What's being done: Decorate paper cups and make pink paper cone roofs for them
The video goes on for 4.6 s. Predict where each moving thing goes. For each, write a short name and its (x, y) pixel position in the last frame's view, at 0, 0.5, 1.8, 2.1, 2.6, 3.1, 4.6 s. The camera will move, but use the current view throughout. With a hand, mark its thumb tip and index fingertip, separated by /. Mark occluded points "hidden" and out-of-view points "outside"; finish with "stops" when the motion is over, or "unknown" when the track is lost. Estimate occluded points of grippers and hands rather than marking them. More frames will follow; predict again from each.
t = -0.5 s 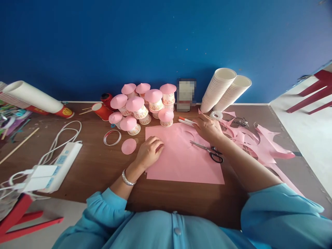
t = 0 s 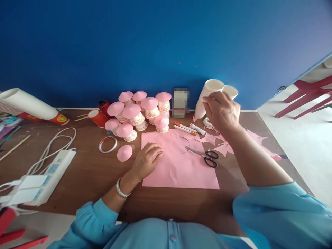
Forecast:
white paper cup: (214, 86) (209, 85) (227, 51) (172, 135) (178, 144) (178, 144) (169, 156)
left hand: (161, 152)/(163, 152) (211, 116)/(218, 95) (207, 122)/(204, 95) (167, 145)/(163, 136) (164, 158)/(158, 149) (168, 165)/(165, 148) (149, 158)/(151, 157)
right hand: (205, 102)/(202, 103) (213, 87)/(215, 86) (241, 57)/(235, 62) (179, 149)/(179, 152) (184, 159)/(186, 162) (176, 147)/(176, 131) (168, 164)/(168, 144)

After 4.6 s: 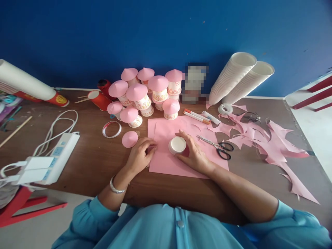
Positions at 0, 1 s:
left hand: (155, 146)/(157, 145) (156, 135)/(159, 131)

